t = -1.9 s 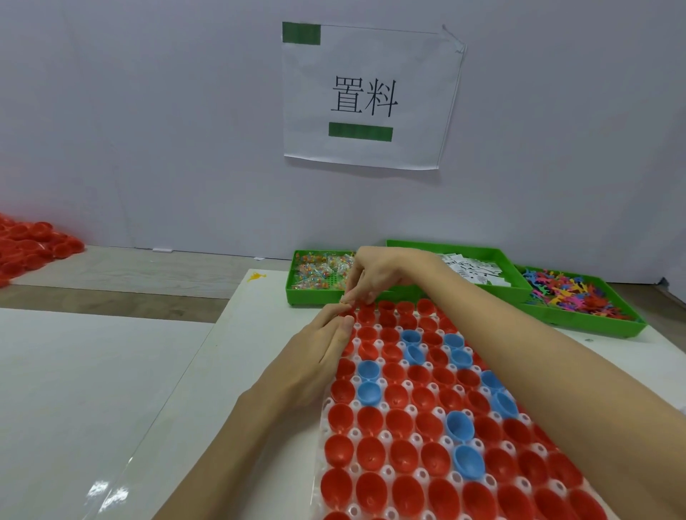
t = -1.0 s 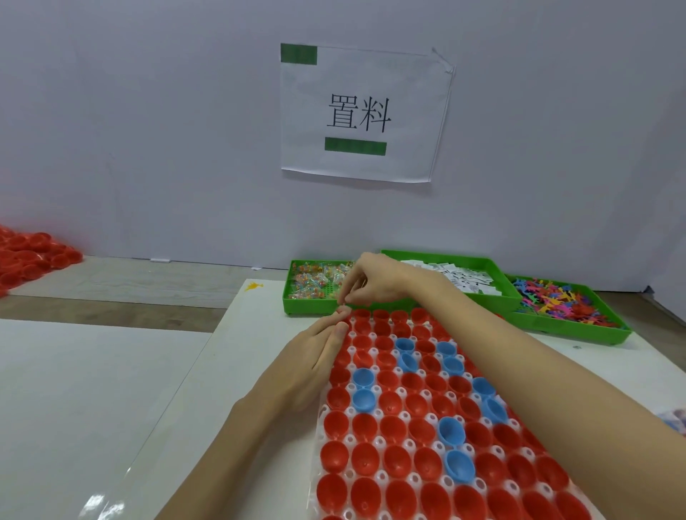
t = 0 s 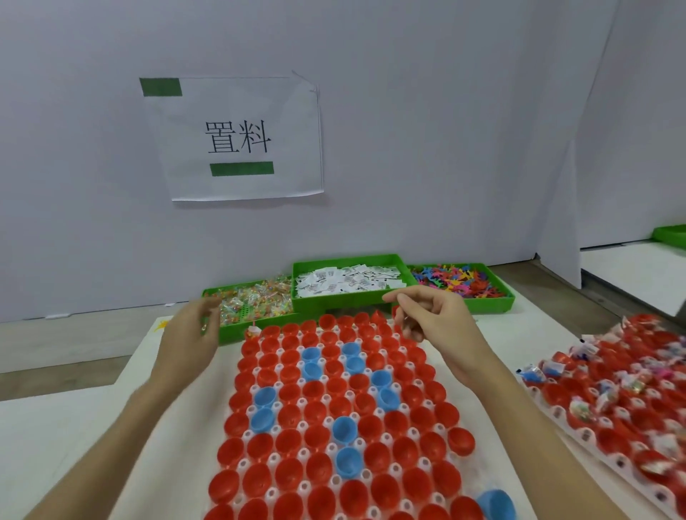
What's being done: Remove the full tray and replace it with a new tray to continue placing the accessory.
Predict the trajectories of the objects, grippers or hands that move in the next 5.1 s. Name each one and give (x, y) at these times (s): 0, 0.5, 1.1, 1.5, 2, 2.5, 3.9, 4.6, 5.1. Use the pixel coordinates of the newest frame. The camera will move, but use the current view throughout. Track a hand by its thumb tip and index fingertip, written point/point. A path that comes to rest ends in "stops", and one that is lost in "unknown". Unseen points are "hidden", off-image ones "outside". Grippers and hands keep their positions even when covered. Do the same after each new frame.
small clear accessory packet: hidden hidden hidden (220, 298) (250, 349) (249, 350) (252, 352) (264, 353) (291, 370)
small white paper slip: hidden hidden hidden hidden hidden hidden (362, 277) (322, 310) (293, 375)
left hand: (215, 311)/(220, 303) (219, 319)/(231, 320) (213, 307)/(218, 299) (222, 303)/(223, 298) (250, 359)/(251, 344) (249, 361)/(251, 346) (250, 363)/(249, 345) (260, 361)/(260, 349) (286, 375)/(285, 366)
right hand: (400, 298)/(385, 299) (398, 302)/(384, 304) (394, 309)/(379, 312) (408, 308)/(392, 309) (357, 281)/(343, 280) (348, 286)/(356, 288) (357, 275)/(363, 274) (328, 305)/(327, 301) (297, 371)/(289, 365)

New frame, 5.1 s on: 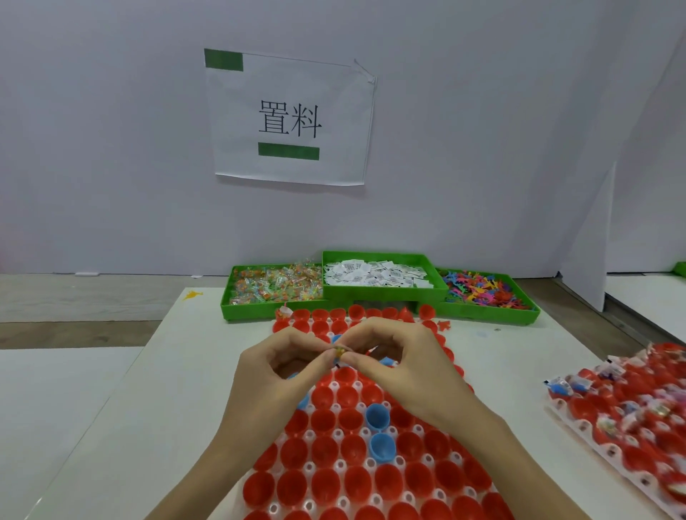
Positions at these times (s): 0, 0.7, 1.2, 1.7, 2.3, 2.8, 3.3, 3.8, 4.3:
small clear accessory packet: (340, 352) (329, 351) (327, 351) (327, 350) (340, 364) (343, 366) (344, 320) (299, 308) (297, 314)
small yellow plastic toy: hidden hidden hidden (464, 279) (345, 349) (345, 359) (349, 312) hidden hidden
left hand: (335, 356)/(334, 348) (326, 360)/(333, 347) (324, 360)/(329, 347) (325, 360)/(330, 347) (337, 369)/(334, 354) (339, 370)/(338, 355) (295, 336)/(306, 325) (288, 331)/(311, 324) unknown
right hand: (344, 354)/(338, 347) (474, 274)/(461, 275) (464, 300)/(473, 296) (469, 279)/(473, 281) (349, 356)/(343, 345) (345, 375)/(341, 357) (343, 323)/(344, 312) (302, 307)/(300, 299) (298, 315)/(300, 307)

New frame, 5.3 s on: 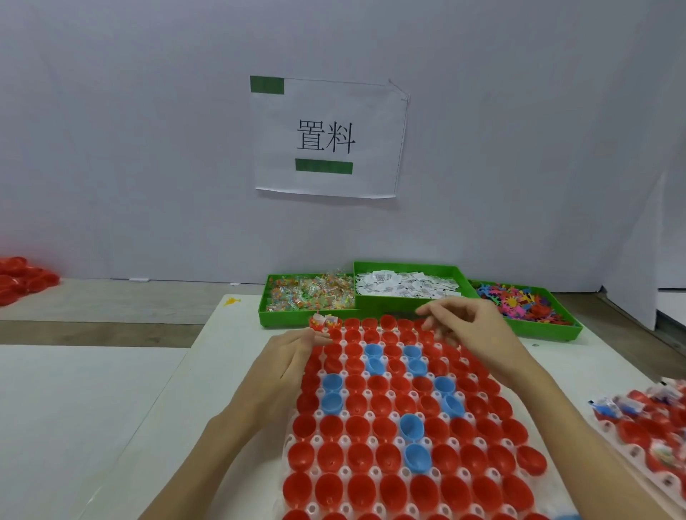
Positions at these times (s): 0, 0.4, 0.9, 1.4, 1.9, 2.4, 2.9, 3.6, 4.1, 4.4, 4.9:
small clear accessory packet: hidden hidden hidden hidden (316, 289) (347, 347) (332, 339) (355, 346) (379, 369) (371, 367) (363, 360)
small white paper slip: hidden hidden hidden hidden hidden hidden (402, 289) (379, 331) (381, 369) hidden hidden
left hand: (306, 331)/(332, 341) (306, 297)/(320, 307) (344, 303)/(348, 297) (340, 292)/(342, 294) (317, 286)/(317, 284) (342, 347)/(331, 361) (333, 346)/(338, 324) (357, 355)/(356, 343) (375, 376)/(378, 346) (367, 372)/(372, 362) (361, 368)/(360, 355)
right hand: (430, 307)/(419, 312) (463, 304)/(447, 308) (466, 306)/(451, 311) (463, 309)/(448, 314) (457, 313)/(443, 319) (451, 309)/(437, 303) (399, 290)/(407, 290) (377, 332)/(380, 330) (389, 373)/(373, 369) (485, 309)/(471, 304) (490, 306)/(502, 304)

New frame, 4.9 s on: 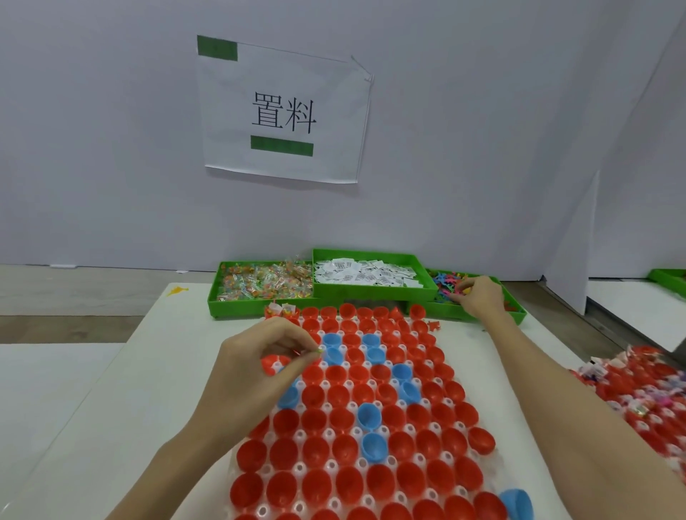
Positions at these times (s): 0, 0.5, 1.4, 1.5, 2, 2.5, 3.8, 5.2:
small clear accessory packet: (320, 351) (323, 359) (322, 356) (322, 355) (323, 358) (320, 352) (322, 296) (310, 310)
small pink plastic toy: hidden hidden (459, 293) (459, 290) (466, 285) (421, 286) (321, 293) hidden
left hand: (318, 359)/(317, 346) (319, 365)/(323, 353) (318, 365)/(321, 354) (318, 363)/(321, 351) (315, 363)/(321, 354) (319, 360)/(317, 349) (320, 335)/(320, 327) (320, 337)/(323, 333)
right hand: (446, 293)/(456, 292) (458, 294)/(461, 293) (463, 289)/(467, 290) (463, 286)/(466, 288) (472, 277)/(472, 281) (425, 281)/(420, 272) (321, 293)/(324, 291) (310, 308)/(312, 306)

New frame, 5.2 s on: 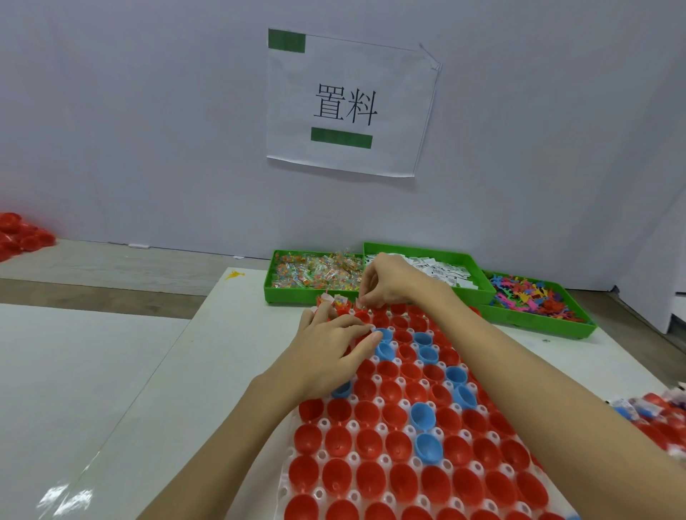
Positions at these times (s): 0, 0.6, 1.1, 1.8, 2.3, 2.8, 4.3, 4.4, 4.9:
small clear accessory packet: hidden hidden hidden hidden (370, 315) (355, 326) stops
left hand: (374, 331)/(374, 327) (366, 320)/(376, 320) (335, 278)/(345, 281) (326, 270)/(330, 269) (365, 321)/(374, 313) (350, 334)/(358, 326) stops
right hand: (362, 302)/(363, 299) (428, 289)/(416, 291) (474, 296)/(454, 297) (479, 296)/(464, 297) (466, 302)/(451, 306) (437, 268)/(426, 266) (428, 258)/(428, 260) (430, 258)/(433, 262) (442, 265)/(444, 259)

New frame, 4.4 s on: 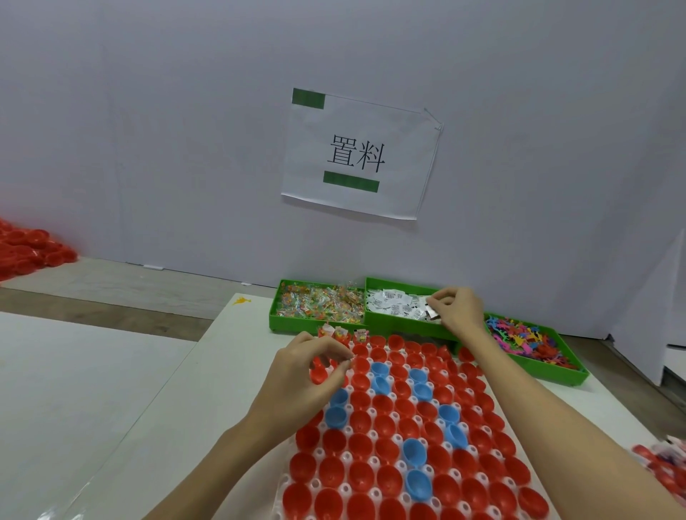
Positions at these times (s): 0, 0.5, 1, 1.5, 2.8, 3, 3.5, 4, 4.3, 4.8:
small clear accessory packet: (350, 361) (353, 363) (383, 367) (391, 376) (375, 378) (377, 381) (387, 390) (392, 387) (394, 373) (378, 333)
small white paper slip: (431, 311) (441, 313) (387, 365) (393, 379) (373, 378) (375, 381) (387, 390) (392, 387) (394, 373) (378, 333)
small green plastic toy: hidden hidden hidden hidden (500, 329) (458, 338) (396, 388) (396, 385) hidden hidden
left hand: (347, 366)/(352, 359) (351, 368)/(353, 359) (379, 371)/(378, 362) (387, 379)/(392, 367) (384, 386)/(390, 372) (390, 390)/(395, 373) (392, 399)/(387, 381) (391, 396)/(393, 376) (389, 381)/(386, 357) (396, 374)/(384, 364)
right hand: (428, 297)/(431, 301) (440, 304)/(441, 299) (388, 360)/(386, 349) (481, 322)/(472, 320) (502, 328)/(503, 326) (463, 338)/(465, 331) (402, 388)/(397, 384) (394, 398)/(392, 385) (395, 378)/(391, 374) (377, 333)/(380, 332)

